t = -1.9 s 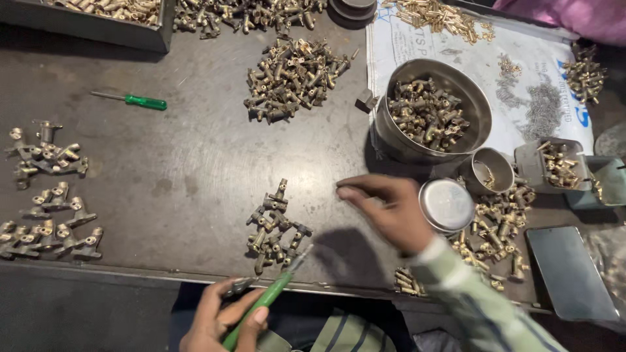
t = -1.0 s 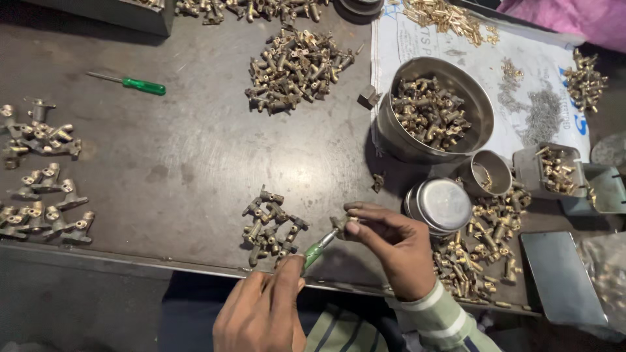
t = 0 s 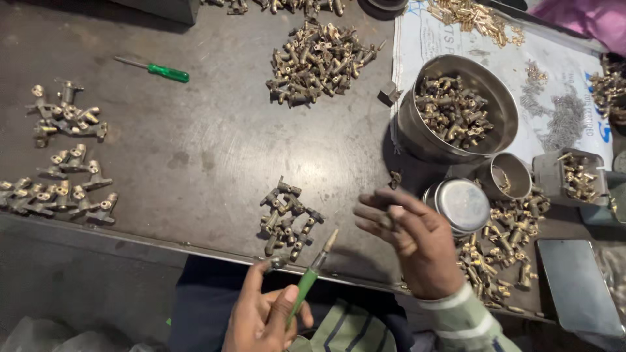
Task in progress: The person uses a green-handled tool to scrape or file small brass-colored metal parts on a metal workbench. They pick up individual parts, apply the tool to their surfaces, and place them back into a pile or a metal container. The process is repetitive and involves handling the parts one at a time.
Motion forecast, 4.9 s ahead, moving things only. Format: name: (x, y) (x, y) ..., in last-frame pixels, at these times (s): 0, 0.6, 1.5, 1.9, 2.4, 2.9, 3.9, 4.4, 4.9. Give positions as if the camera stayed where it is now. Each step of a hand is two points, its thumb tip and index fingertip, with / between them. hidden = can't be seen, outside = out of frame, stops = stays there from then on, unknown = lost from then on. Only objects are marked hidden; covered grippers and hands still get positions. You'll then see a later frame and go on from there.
green-handled tool with metal tip: (304, 285) (400, 296) (406, 297) (304, 259) (323, 276) (311, 287) (332, 275) (324, 280) (334, 289)
small brass valve body: (396, 223) hidden hidden (372, 254) (388, 238) (383, 250) (385, 240) (401, 240) (454, 190)
left hand: (296, 285)/(276, 257) (335, 301)/(322, 236) (351, 304)/(345, 245) (294, 274)/(278, 246) (304, 275)/(302, 244) (297, 287)/(282, 258) (324, 281)/(315, 250) (321, 284)/(307, 252) (312, 285)/(316, 258)
right hand: (391, 215)/(373, 200) (390, 274)/(373, 257) (404, 268)/(375, 256) (382, 237)/(364, 224) (398, 240)/(380, 220) (403, 247)/(392, 226) (404, 226)/(393, 223) (416, 238)/(393, 224) (469, 200)/(448, 194)

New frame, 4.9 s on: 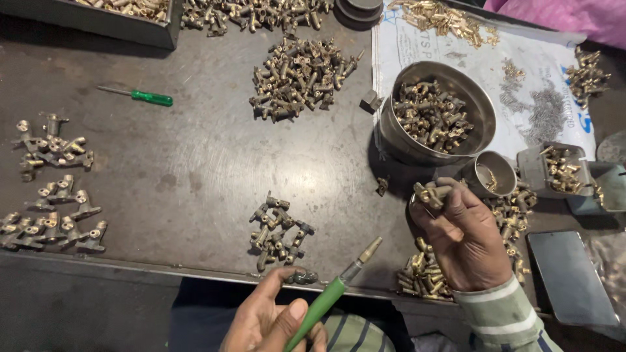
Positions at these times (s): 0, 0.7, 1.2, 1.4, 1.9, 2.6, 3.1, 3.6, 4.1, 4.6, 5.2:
green-handled tool with metal tip: (324, 301) (315, 289) (253, 287) (234, 289) (292, 284) (280, 318) (284, 308) (359, 299) (384, 321) (390, 314) (301, 282)
small brass valve body: (431, 196) (383, 236) hidden hidden hidden hidden hidden hidden hidden hidden hidden
small brass valve body: (302, 231) (302, 231) (302, 231) (310, 231) (361, 234) (323, 277) (301, 269) hidden hidden hidden (381, 226)
left hand: (300, 300)/(305, 271) (314, 292)/(287, 257) (244, 292)/(217, 271) (223, 295)/(194, 282) (289, 291)/(269, 260) (271, 329)/(256, 300) (271, 314)/(252, 284) (323, 315)/(305, 261) (320, 312)/(324, 257) (332, 313)/(332, 260) (284, 290)/(269, 269)
right hand: (449, 203)/(429, 198) (396, 229)/(381, 222) (365, 212)/(356, 199) (301, 243)/(315, 224) (367, 246)/(360, 220) (336, 286)/(314, 251) (315, 259)/(306, 248) (364, 278)/(345, 267) (374, 304)/(358, 284) (378, 289)/(359, 269) (401, 219)/(381, 206)

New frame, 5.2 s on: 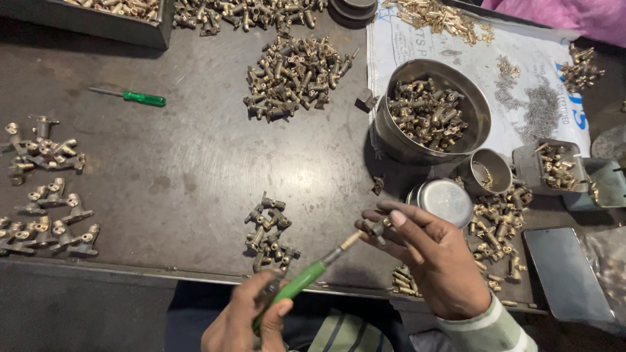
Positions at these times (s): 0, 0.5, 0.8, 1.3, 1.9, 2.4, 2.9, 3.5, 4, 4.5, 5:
green-handled tool with metal tip: (298, 284) (312, 295) (306, 292) (324, 292) (320, 289) (320, 292) (310, 281) (332, 304) (307, 289) (300, 281) (208, 292)
small brass valve body: (378, 226) (367, 251) (360, 246) (375, 250) (371, 242) (398, 215) (366, 249) (384, 252) (365, 252) (468, 126) hidden
left hand: (281, 292)/(266, 271) (292, 296)/(280, 264) (290, 293)/(275, 258) (304, 293)/(284, 259) (313, 296)/(296, 266) (307, 297)/(298, 269) (298, 293)/(291, 277) (314, 301)/(308, 266) (300, 305)/(284, 278) (298, 282)/(271, 249) (200, 306)/(171, 287)
right hand: (398, 218)/(378, 206) (388, 251)/(365, 232) (385, 246)/(374, 230) (387, 237)/(372, 231) (384, 235)/(373, 225) (410, 209)/(394, 202) (382, 232)/(368, 227) (397, 248)/(381, 235) (382, 245)/(368, 236) (520, 133)/(522, 110) (286, 270)/(298, 245)

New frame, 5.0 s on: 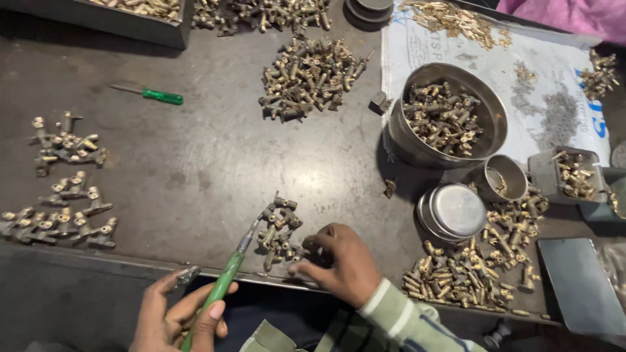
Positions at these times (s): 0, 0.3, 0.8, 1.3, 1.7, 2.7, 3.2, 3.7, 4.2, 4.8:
green-handled tool with metal tip: (221, 286) (245, 295) (341, 278) (275, 324) (322, 306) (380, 303) (410, 316) (411, 307) (306, 274) (318, 288)
small brass valve body: (298, 260) (333, 246) (382, 249) (316, 286) (356, 267) hidden hidden hidden (374, 253) (392, 245)
left hand: (213, 300)/(185, 280) (239, 301)/(216, 274) (323, 292)/(331, 263) (275, 328)/(259, 302) (309, 309)/(290, 274) (348, 320)/(321, 259) (340, 296)/(358, 248) (331, 300)/(356, 255) (293, 284)/(276, 261) (303, 287)/(290, 262)
right hand: (298, 269)/(310, 244) (332, 248)/(331, 229) (384, 260)/(375, 236) (366, 249)/(356, 230) (362, 249)/(349, 238) (384, 284)/(367, 270) (405, 295)/(386, 270) (407, 282)/(379, 259) (391, 239)/(371, 225) (409, 248)/(386, 225)

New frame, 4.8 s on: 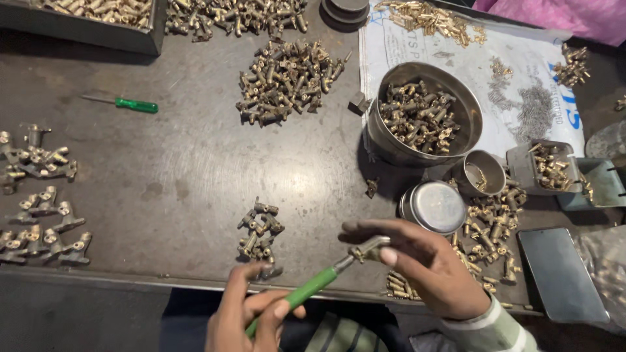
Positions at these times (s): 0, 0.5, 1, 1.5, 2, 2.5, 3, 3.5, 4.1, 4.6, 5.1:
green-handled tool with metal tip: (299, 295) (292, 295) (310, 297) (308, 296) (292, 287) (319, 302) (300, 299) (290, 291) (240, 304) (290, 288) (282, 303)
small brass valve body: (369, 248) (360, 246) (360, 245) (379, 224) (348, 248) (398, 224) (355, 259) hidden hidden hidden hidden
small brass valve body: (274, 227) (274, 227) (274, 227) (274, 227) (274, 227) (274, 227) (274, 227) (274, 227) (270, 231) (329, 243) (309, 254)
left hand: (284, 295)/(270, 269) (279, 299)/(264, 271) (295, 300)/(282, 277) (291, 301)/(280, 275) (279, 304)/(270, 290) (294, 302)/(292, 274) (293, 314)/(274, 288) (283, 293)/(257, 261) (228, 313)/(203, 293) (283, 304)/(271, 272) (269, 317)/(249, 288)
right hand: (386, 251)/(364, 228) (374, 243)/(364, 233) (375, 239)/(365, 229) (393, 220)/(379, 210) (367, 238)/(353, 231) (417, 221)/(403, 208) (367, 255)/(354, 244) (503, 126)/(504, 101) (275, 237)/(270, 223) (344, 249)/(338, 245) (315, 283)/(313, 267)

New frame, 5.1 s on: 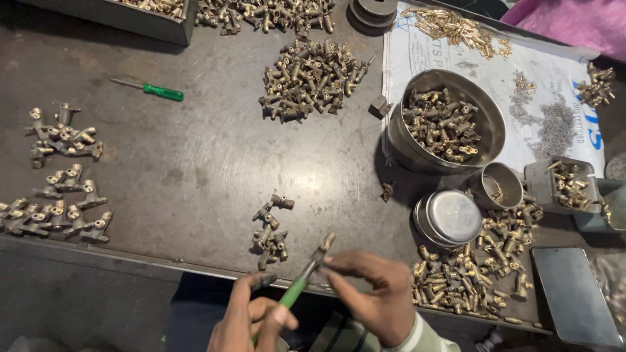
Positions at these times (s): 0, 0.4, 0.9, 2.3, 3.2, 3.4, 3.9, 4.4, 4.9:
green-handled tool with metal tip: (291, 296) (252, 325) (313, 297) (393, 312) (318, 282) (313, 297) (297, 291) (316, 307) (310, 290)
small brass valve body: (323, 249) (289, 287) (391, 249) hidden (371, 252) (377, 262) (365, 255) (375, 266) (368, 252)
left hand: (278, 308)/(259, 279) (248, 326)/(231, 305) (302, 299)/(277, 261) (324, 303)/(341, 264) (307, 300)/(313, 278) (300, 288)/(286, 257) (288, 296)/(276, 262) (302, 307)/(287, 270) (302, 293)/(288, 266)
right hand: (330, 277)/(328, 262) (330, 254)/(321, 243) (394, 222)/(363, 228) (385, 279)/(358, 275) (386, 238)/(368, 232) (390, 271)/(367, 240) (391, 252)/(376, 229) (413, 262)/(387, 243) (377, 255)/(371, 242)

